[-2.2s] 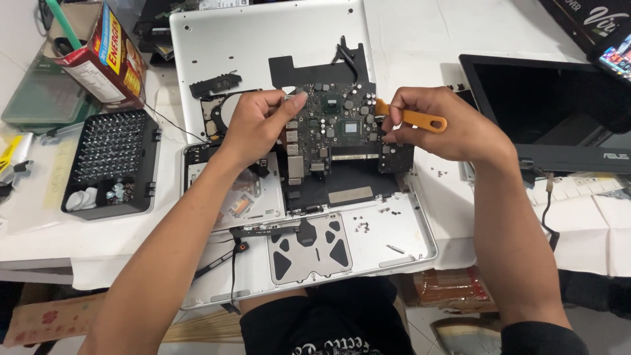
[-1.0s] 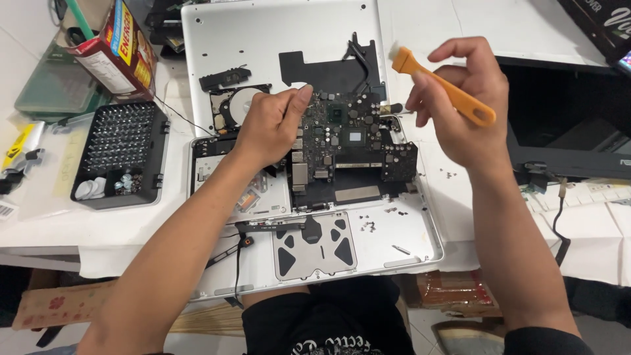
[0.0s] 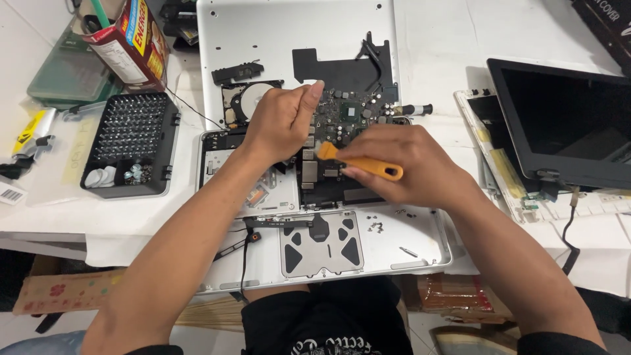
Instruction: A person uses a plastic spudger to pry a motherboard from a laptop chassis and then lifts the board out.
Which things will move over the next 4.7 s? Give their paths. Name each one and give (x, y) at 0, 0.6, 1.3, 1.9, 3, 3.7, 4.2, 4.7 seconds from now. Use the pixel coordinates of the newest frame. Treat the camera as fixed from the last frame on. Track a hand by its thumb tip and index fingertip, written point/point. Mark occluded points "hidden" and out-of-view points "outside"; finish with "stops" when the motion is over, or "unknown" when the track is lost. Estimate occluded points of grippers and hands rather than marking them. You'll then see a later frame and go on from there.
orange-handled brush: (359, 162) (357, 188) (368, 128) (356, 167) (380, 119) (431, 103) (426, 95) (394, 109)
right hand: (342, 166)/(335, 162) (344, 193)/(336, 197) (364, 133)/(354, 127) (352, 172)/(343, 176) (381, 125)/(364, 122) (415, 105)/(414, 106) (414, 95)/(413, 94) (387, 119)/(382, 104)

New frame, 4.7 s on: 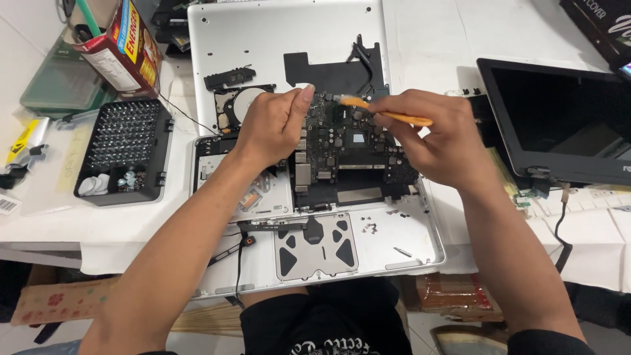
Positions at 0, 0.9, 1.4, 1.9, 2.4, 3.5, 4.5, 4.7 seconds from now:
orange-handled brush: (385, 111) (403, 118) (379, 138) (357, 157) (392, 131) (425, 108) (447, 110) (435, 137)
right hand: (378, 121)/(373, 107) (389, 119)/(391, 122) (373, 141)/(363, 139) (352, 159)/(341, 162) (383, 132)/(376, 137) (411, 107)/(411, 111) (431, 109)/(434, 112) (422, 143)/(417, 141)

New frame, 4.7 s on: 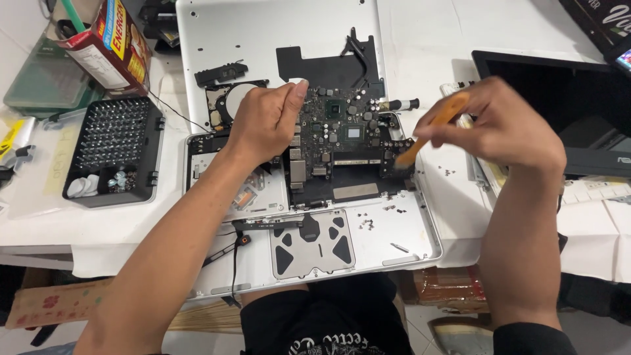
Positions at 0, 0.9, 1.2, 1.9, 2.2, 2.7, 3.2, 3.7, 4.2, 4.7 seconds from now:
orange-handled brush: (432, 130) (428, 128) (425, 126) (428, 104) (397, 122) (354, 141) (351, 157) (351, 155) (353, 153) (356, 152)
right hand: (419, 137)/(414, 135) (415, 136)/(411, 131) (409, 132)/(406, 129) (410, 105)/(411, 105) (383, 131)/(380, 126) (354, 147)/(340, 142) (348, 169)/(335, 158) (348, 167)/(335, 156) stops

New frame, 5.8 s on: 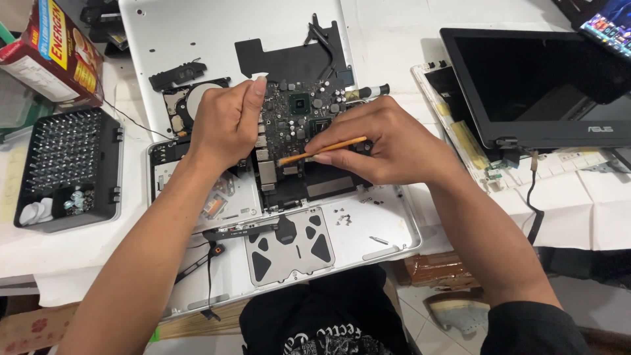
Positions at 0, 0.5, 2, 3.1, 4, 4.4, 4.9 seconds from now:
orange-handled brush: (322, 150) (329, 139) (323, 137) (335, 138) (316, 144) (316, 161) (318, 160)
left hand: (262, 85)/(242, 124) (261, 86)/(243, 124) (262, 84)/(243, 123) (264, 83)/(251, 125) stops
right hand: (316, 160)/(305, 152) (321, 144)/(313, 142) (314, 142)/(306, 142) (324, 137)/(315, 142) (317, 146)/(303, 148) (317, 168)/(303, 170) (306, 174)/(303, 167)

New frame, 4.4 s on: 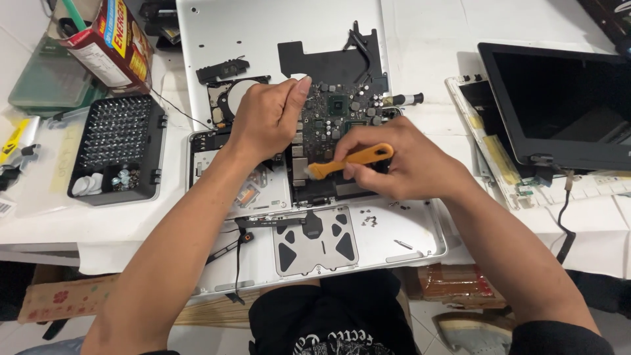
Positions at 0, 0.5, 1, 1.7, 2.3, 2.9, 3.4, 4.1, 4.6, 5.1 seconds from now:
orange-handled brush: (350, 161) (352, 159) (341, 167) (351, 137) (352, 147) (363, 140) (373, 124) (399, 111) (405, 102) (417, 99)
right hand: (350, 167)/(336, 168) (339, 173)/(337, 165) (340, 172)/(336, 165) (353, 142)/(349, 130) (353, 150)/(348, 145) (360, 142)/(356, 140) (369, 127)/(368, 120) (387, 102)/(399, 115) (396, 88)/(407, 97) (406, 86)/(411, 92)

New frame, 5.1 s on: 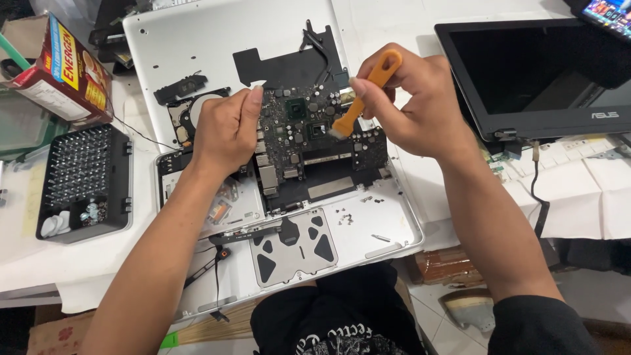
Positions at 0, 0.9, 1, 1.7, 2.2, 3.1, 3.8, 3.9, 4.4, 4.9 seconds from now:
orange-handled brush: (367, 93) (359, 101) (357, 102) (349, 113) (348, 114) (348, 114) (341, 113) (340, 114) (334, 124) (306, 146)
right hand: (353, 82)/(361, 87) (343, 98)/(351, 98) (341, 101)/(351, 101) (334, 110)/(342, 111) (333, 113)/(341, 111) (332, 114)/(342, 112) (331, 113)/(335, 110) (331, 111)/(325, 113) (327, 122)/(321, 122) (307, 149)/(292, 151)

